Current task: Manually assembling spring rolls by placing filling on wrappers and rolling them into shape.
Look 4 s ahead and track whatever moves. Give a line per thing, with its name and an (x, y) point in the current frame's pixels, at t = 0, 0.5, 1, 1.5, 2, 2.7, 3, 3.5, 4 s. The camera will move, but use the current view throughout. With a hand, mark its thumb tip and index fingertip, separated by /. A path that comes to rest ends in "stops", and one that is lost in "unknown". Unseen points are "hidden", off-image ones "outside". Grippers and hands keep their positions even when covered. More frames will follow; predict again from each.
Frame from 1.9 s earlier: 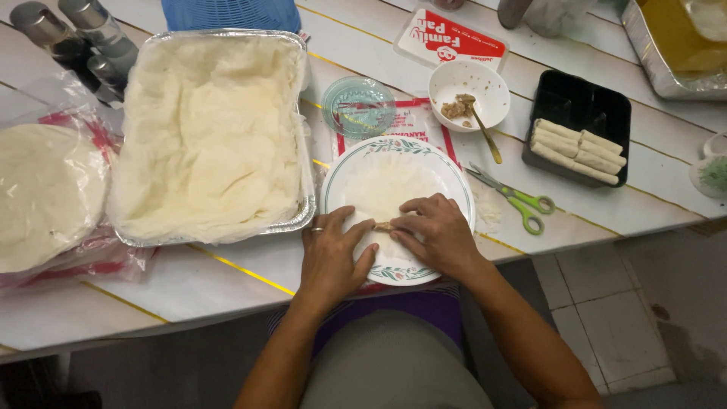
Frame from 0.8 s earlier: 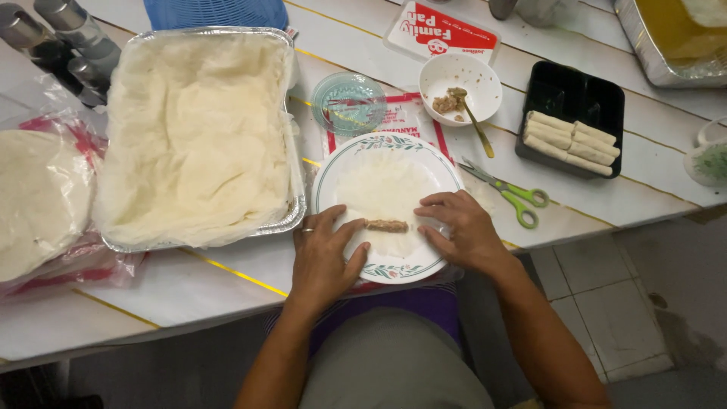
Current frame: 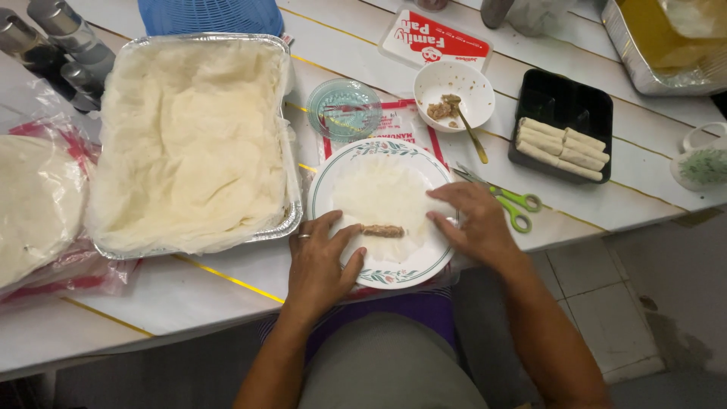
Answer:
gold fork: (469, 127) (469, 114) (470, 112) (469, 106) (469, 104) (479, 89) stops
right hand: (432, 213)/(429, 198) (475, 165)/(476, 150) (489, 156)/(491, 139) (496, 132)/(496, 119) (490, 126)/(485, 117) (462, 116)/(463, 105) (456, 117)/(460, 111) stops

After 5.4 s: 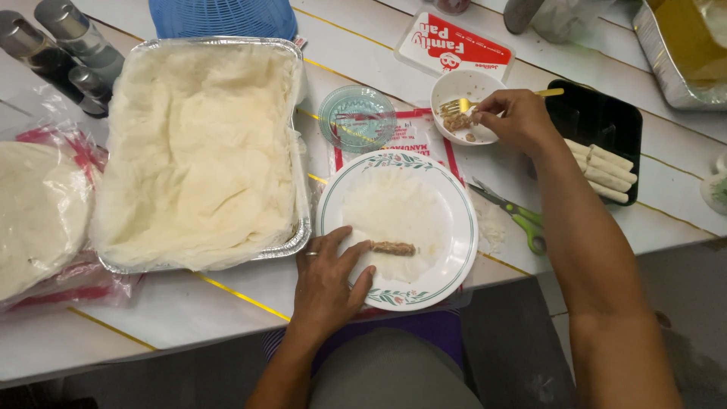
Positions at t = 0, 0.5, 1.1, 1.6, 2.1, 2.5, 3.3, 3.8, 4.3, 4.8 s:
right hand: (480, 116)/(476, 109) (472, 119)/(471, 114) (467, 111)/(465, 103) (464, 171)/(458, 161) (427, 245)/(417, 242) (428, 247)/(415, 241) (422, 248)/(419, 241) (425, 254)/(421, 243) (427, 251)/(422, 241) (425, 257)/(420, 249)

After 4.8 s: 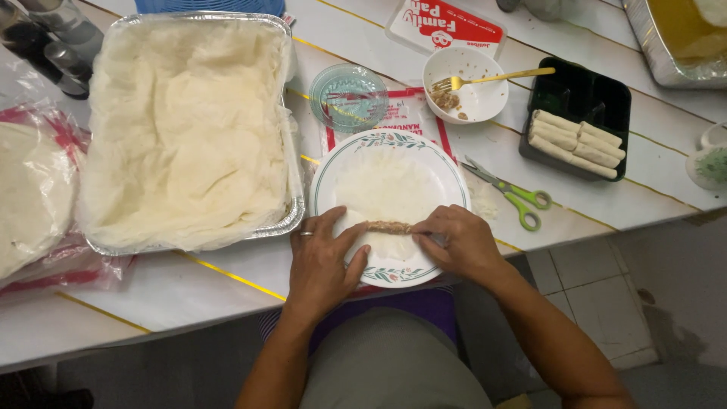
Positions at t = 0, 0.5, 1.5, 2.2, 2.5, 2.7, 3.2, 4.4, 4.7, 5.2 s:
left hand: (364, 247)/(365, 227) (365, 247)/(364, 226) (366, 246)/(365, 226) (366, 247)/(365, 226) (366, 247)/(365, 225) (366, 247)/(365, 225) (365, 247)/(364, 224) (363, 246)/(369, 239) (369, 240)/(376, 236) (371, 231)/(377, 227)
right hand: (419, 236)/(413, 228) (414, 231)/(412, 224) (434, 227)/(431, 213) (422, 236)/(415, 230) (422, 230)/(416, 221) (423, 228)/(418, 219) (414, 243)/(412, 224) (412, 237)/(405, 234) (414, 237)/(407, 232) (403, 242)/(403, 227)

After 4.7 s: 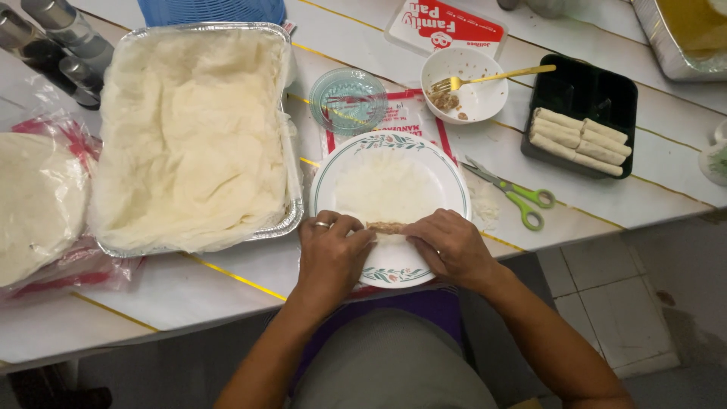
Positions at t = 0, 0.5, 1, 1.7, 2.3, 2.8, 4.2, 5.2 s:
left hand: (367, 240)/(373, 237) (369, 231)/(374, 228) (369, 227)/(375, 220) (368, 220)/(374, 206) (367, 220)/(371, 201) (378, 223)/(377, 225) stops
right hand: (411, 237)/(404, 232) (400, 242)/(400, 227) (399, 227)/(398, 219) (411, 216)/(407, 204) (393, 227)/(389, 218) (394, 228)/(392, 217) (393, 234)/(393, 214) (478, 146)/(464, 138)

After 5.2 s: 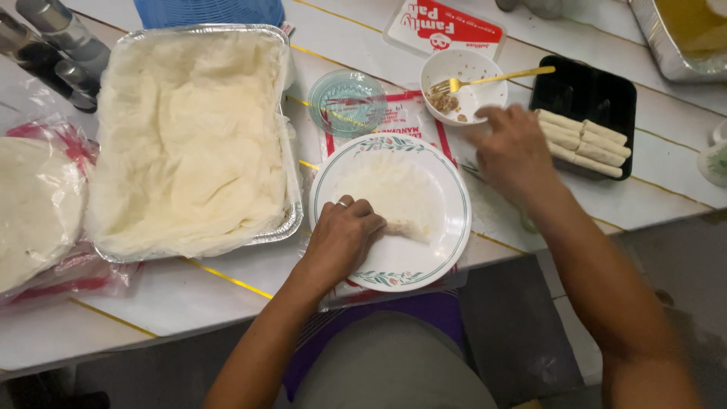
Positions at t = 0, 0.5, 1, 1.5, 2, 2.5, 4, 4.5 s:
right hand: (479, 148)/(464, 140) (397, 237)/(394, 226) (389, 236)/(387, 222) (387, 233)/(386, 220) (408, 240)/(405, 217) (407, 237)/(405, 224) (406, 238)/(403, 226) (395, 234)/(395, 225)

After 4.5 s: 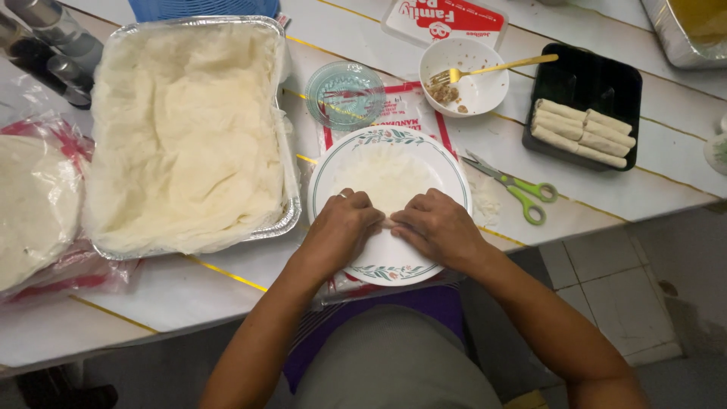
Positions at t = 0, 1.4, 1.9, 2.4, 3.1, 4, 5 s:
left hand: (378, 225)/(382, 221) (390, 229)/(395, 218) (403, 225)/(404, 223) stops
right hand: (396, 228)/(395, 218) (417, 222)/(411, 199) (419, 234)/(417, 214) (437, 199)/(435, 177) (421, 212)/(416, 210) (450, 155)/(450, 153) (431, 172)/(432, 158)

